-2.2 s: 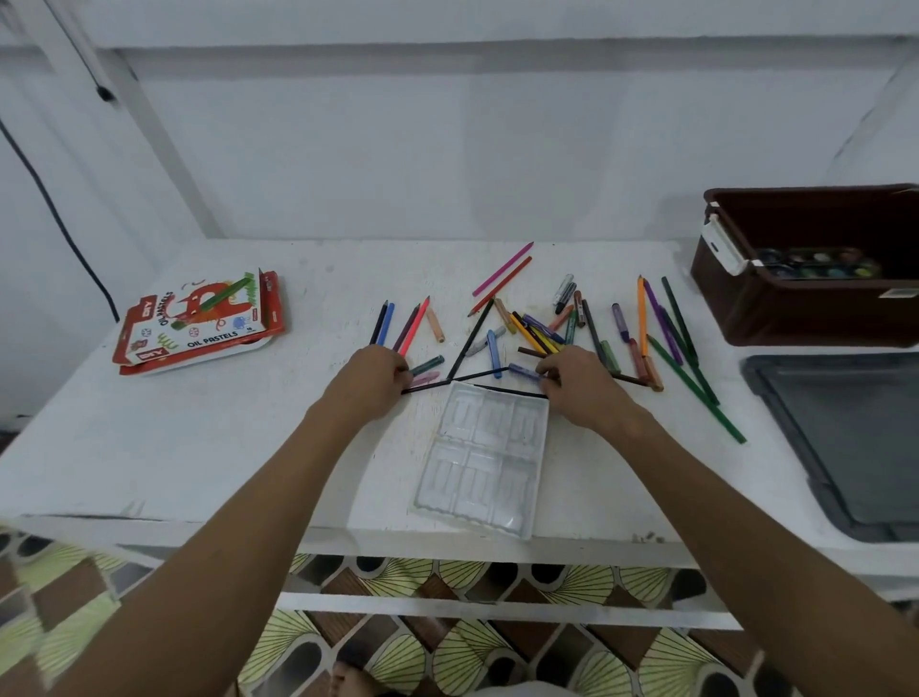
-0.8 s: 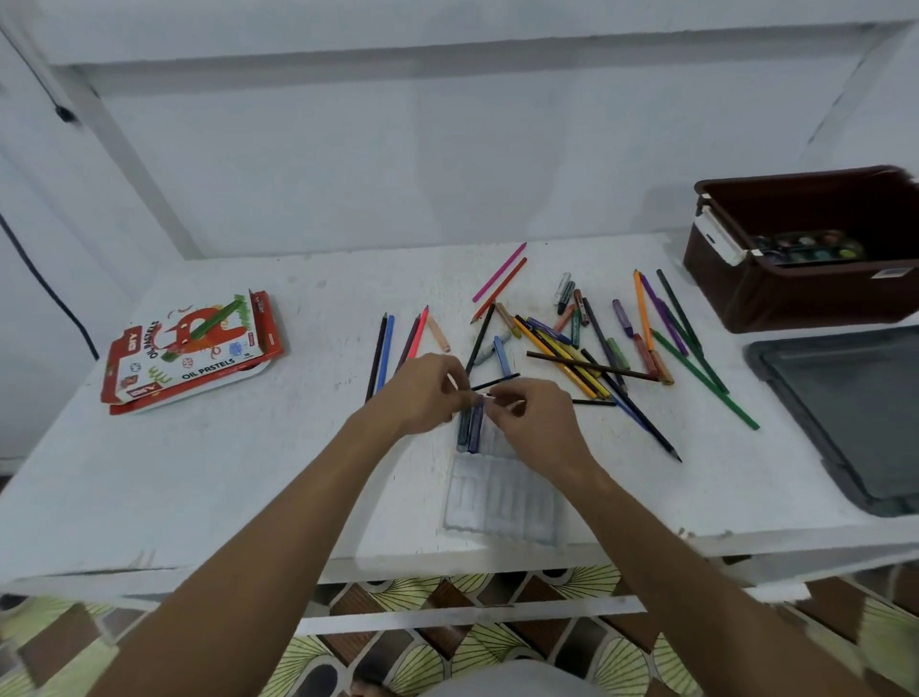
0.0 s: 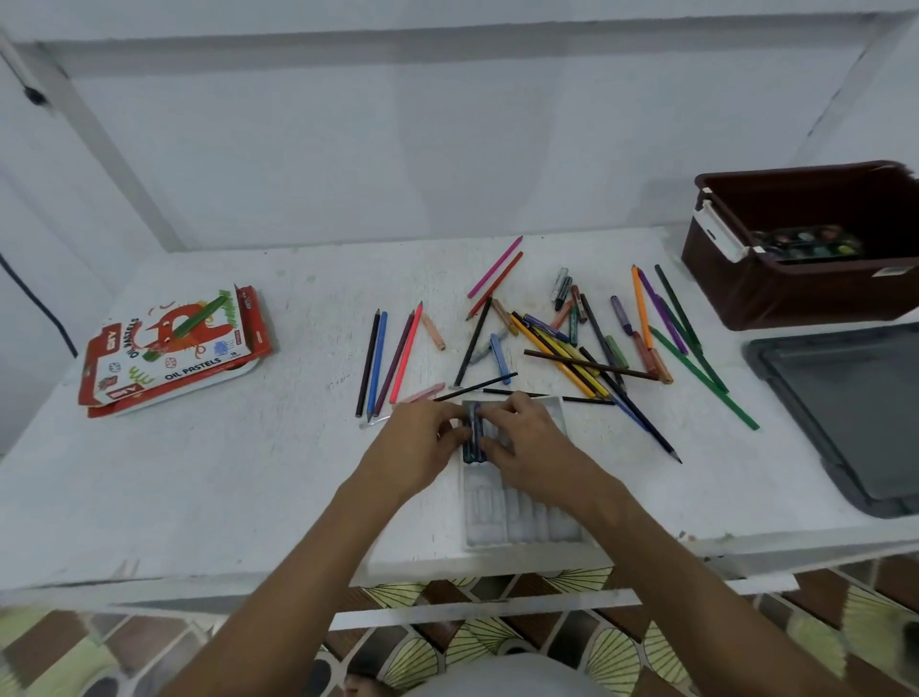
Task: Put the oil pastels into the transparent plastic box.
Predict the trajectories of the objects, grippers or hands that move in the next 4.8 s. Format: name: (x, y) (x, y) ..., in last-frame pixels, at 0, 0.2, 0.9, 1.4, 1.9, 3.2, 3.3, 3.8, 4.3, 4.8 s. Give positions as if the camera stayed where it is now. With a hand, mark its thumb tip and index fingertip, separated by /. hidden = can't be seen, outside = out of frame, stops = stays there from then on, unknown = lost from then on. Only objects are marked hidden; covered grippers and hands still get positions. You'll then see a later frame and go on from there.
pink oil pastel: (424, 394) (424, 394) (427, 390) (435, 362) (475, 424) (490, 433) stops
light blue oil pastel: (500, 358) (500, 358) (500, 357) (501, 332) (510, 406) (504, 432) stops
long black paintbrush: (445, 397) (445, 397) (445, 397) (442, 393) (454, 460) (458, 468) (458, 468) (458, 468) (398, 422) (405, 420)
left hand: (469, 422)/(476, 411) (469, 425)/(473, 427) (441, 382)/(419, 386) (435, 356)/(425, 371) (491, 401)/(479, 403) (496, 424)/(499, 405) (498, 427)/(501, 413) (475, 445)/(479, 403) (393, 425)/(396, 416) (432, 342)/(415, 334)
right hand: (478, 432)/(472, 399) (477, 433)/(471, 401) (498, 342)/(510, 347) (503, 339)/(506, 334) (502, 402)/(513, 386) (503, 439)/(494, 405) (500, 441)/(491, 405) (509, 429)/(501, 402) (520, 405)/(513, 386) (497, 347)/(486, 332)

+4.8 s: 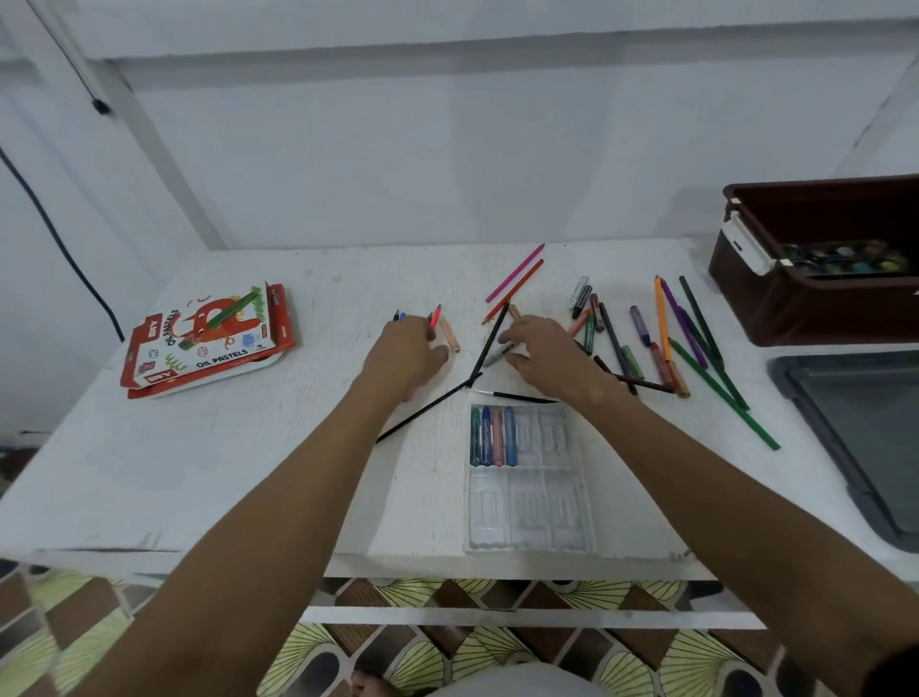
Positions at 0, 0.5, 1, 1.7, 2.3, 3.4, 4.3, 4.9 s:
peach oil pastel: (449, 333) (463, 330) (521, 428) (521, 436) stops
gray oil pastel: (500, 354) (500, 345) (547, 444) (539, 440) (535, 443) (533, 439) stops
ochre oil pastel: (517, 316) (517, 316) (517, 316) (517, 316) (517, 316) (517, 316) (526, 342) (539, 410)
dark blue oil pastel: (558, 333) (558, 333) (558, 333) (558, 333) (558, 333) (558, 333) (556, 328) (572, 408)
left hand: (446, 344)/(430, 335) (461, 337)/(457, 336) (527, 432)/(515, 433) (532, 437)/(537, 421) (532, 440)/(529, 414) (526, 441)/(523, 422) (512, 319)/(517, 329) (551, 413)/(536, 398)
right hand: (509, 351)/(500, 336) (517, 342)/(512, 345) (535, 423)/(543, 412) (544, 442)/(518, 434) (529, 446)/(515, 415) (529, 445)/(517, 411) (572, 333)/(569, 331) (570, 390)/(570, 372)

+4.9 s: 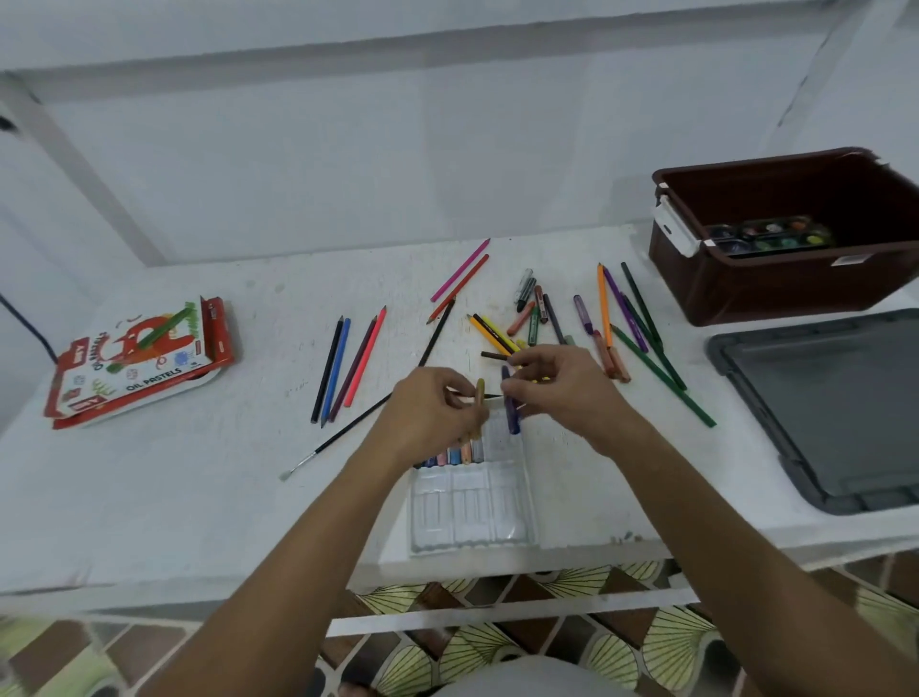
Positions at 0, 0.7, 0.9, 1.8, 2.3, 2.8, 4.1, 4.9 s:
ochre oil pastel: (478, 407) (488, 436) stops
dark blue oil pastel: (510, 402) (500, 433) stops
green oil pastel: (534, 325) (534, 325) (534, 325) (534, 325) (536, 314) (522, 360) (511, 430) (511, 431)
red-orange oil pastel: (520, 319) (520, 319) (520, 319) (520, 319) (526, 310) (479, 345) (416, 513) (417, 517)
left hand: (488, 409)/(475, 395) (495, 432)/(499, 406) (495, 433)/(506, 403) (494, 325)/(489, 321) (529, 309)/(507, 336) (475, 360)/(472, 372) (421, 507)/(425, 476) (470, 364)/(466, 358)
right hand: (504, 385)/(505, 366) (499, 435)/(483, 405) (497, 438)/(482, 402) (545, 338)/(547, 338) (527, 326)/(543, 332) (524, 366)/(527, 378) (513, 420)/(502, 397) (578, 363)/(575, 356)

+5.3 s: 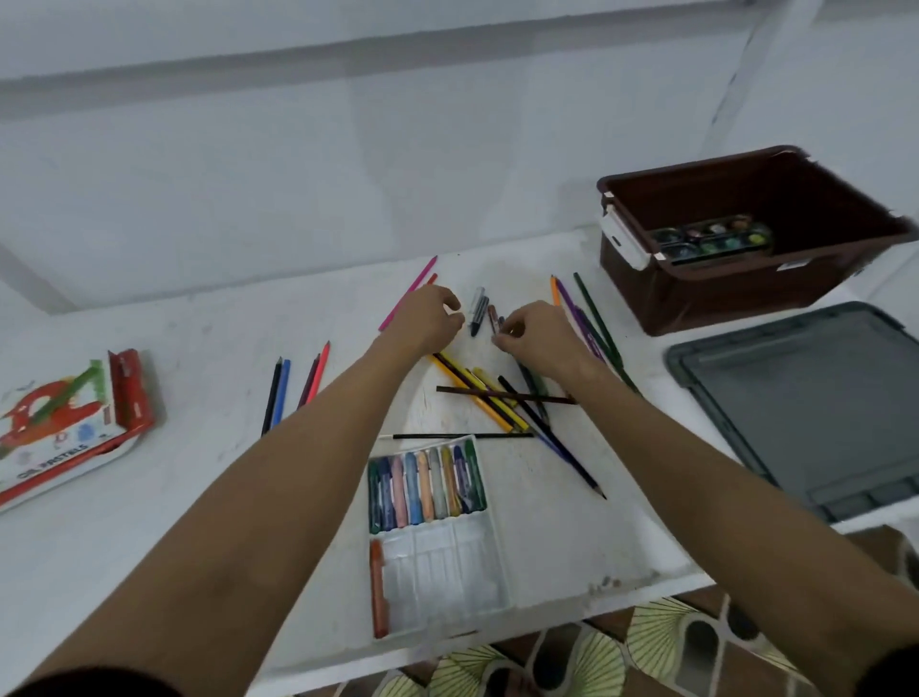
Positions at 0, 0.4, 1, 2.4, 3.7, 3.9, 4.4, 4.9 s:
white oil pastel: (475, 305) (477, 299) (436, 346) (393, 582) stops
brown oil pastel: (494, 319) (496, 317) (476, 353) (407, 576) (407, 573) (405, 573) (414, 528) (418, 565)
left hand: (461, 311)/(456, 304) (477, 312)/(467, 324) (414, 335)/(423, 342) (391, 577)/(398, 555) (391, 591)/(395, 566) stops
right hand: (493, 332)/(500, 335) (492, 324)/(507, 329) (486, 365)/(485, 372) (389, 600)/(373, 542) (414, 599)/(384, 578) (405, 601)/(389, 587) (408, 544)/(399, 517) (400, 580)/(399, 535)

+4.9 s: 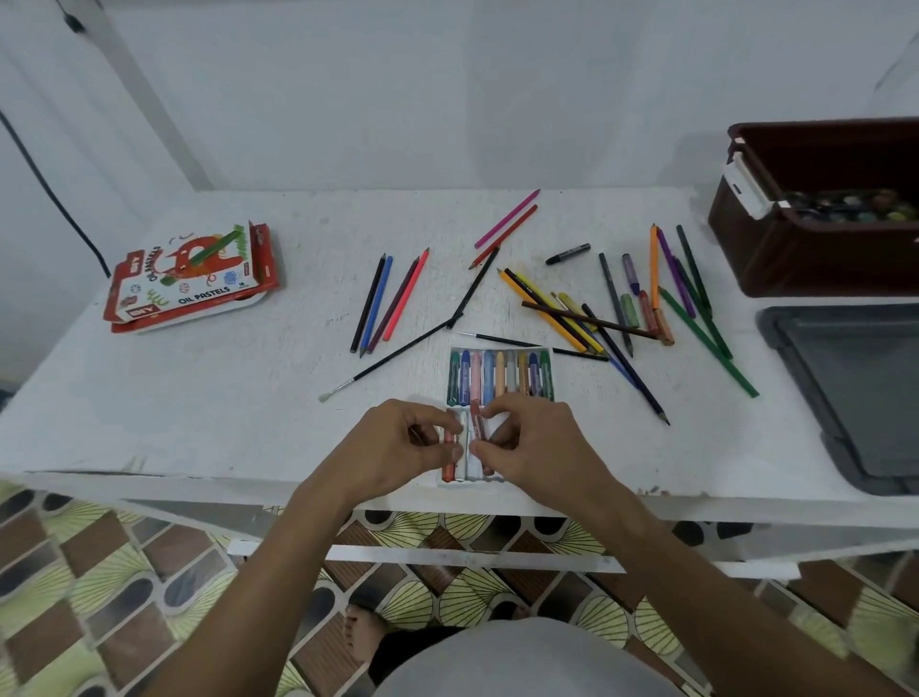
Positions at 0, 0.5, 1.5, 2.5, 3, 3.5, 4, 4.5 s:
brown oil pastel: (482, 441) (476, 447) (472, 446) (470, 458) stops
black oil pastel: (569, 254) (569, 254) (569, 254) (573, 251) (520, 287) (477, 430) (488, 442) (488, 443)
purple oil pastel: (630, 273) (630, 273) (630, 273) (628, 269) (584, 278) (510, 433) (514, 441) (514, 446)
left hand: (462, 448)/(466, 430) (464, 450)/(465, 430) (466, 456)/(470, 419) (562, 256)/(551, 262) (517, 276)/(519, 272) (494, 409)/(469, 398) (493, 423)/(487, 416) (489, 449)/(500, 408)
right hand: (472, 437)/(476, 404) (474, 446)/(454, 410) (467, 452)/(458, 412) (628, 272)/(647, 288) (599, 273)/(596, 271) (500, 413)/(510, 385) (504, 434)/(506, 426) (510, 445)/(501, 396)

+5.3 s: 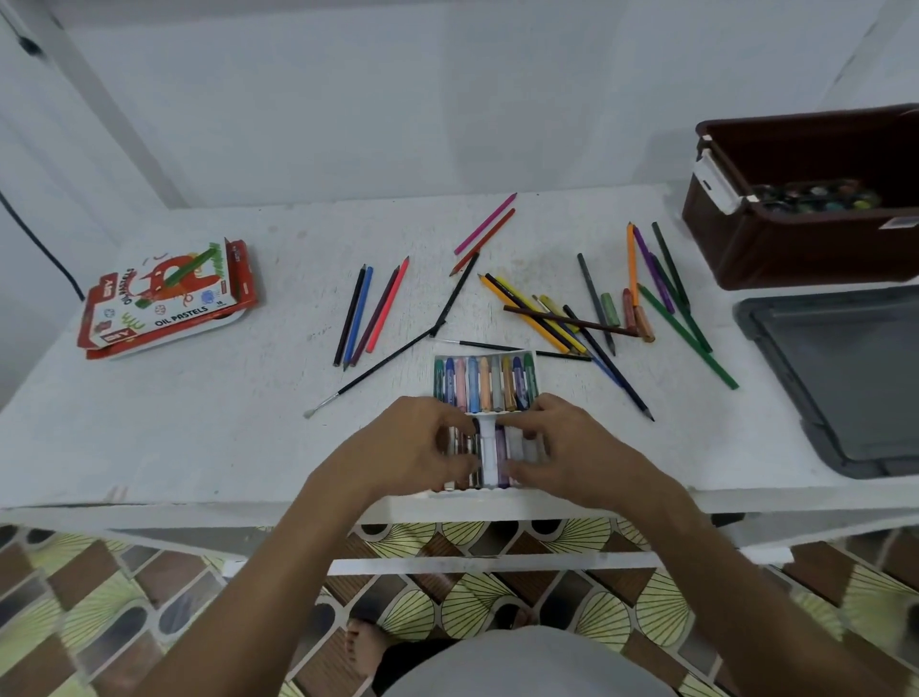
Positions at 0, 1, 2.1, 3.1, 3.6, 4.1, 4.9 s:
yellow oil pastel: (553, 310) hidden (478, 445) (489, 454) stops
orange oil pastel: (643, 323) (646, 317) (512, 432) (514, 450) stops
left hand: (480, 455)/(485, 430) (564, 300)/(546, 295) (493, 414)/(480, 398) (499, 447)/(504, 413) (498, 445)/(499, 422) (591, 305)/(576, 276) (625, 322)/(601, 281)
right hand: (494, 454)/(485, 405) (640, 318)/(656, 325) (508, 432)/(520, 454) (512, 452)/(503, 420) (514, 444)/(503, 417) (624, 309)/(628, 306) (636, 305)/(638, 317)

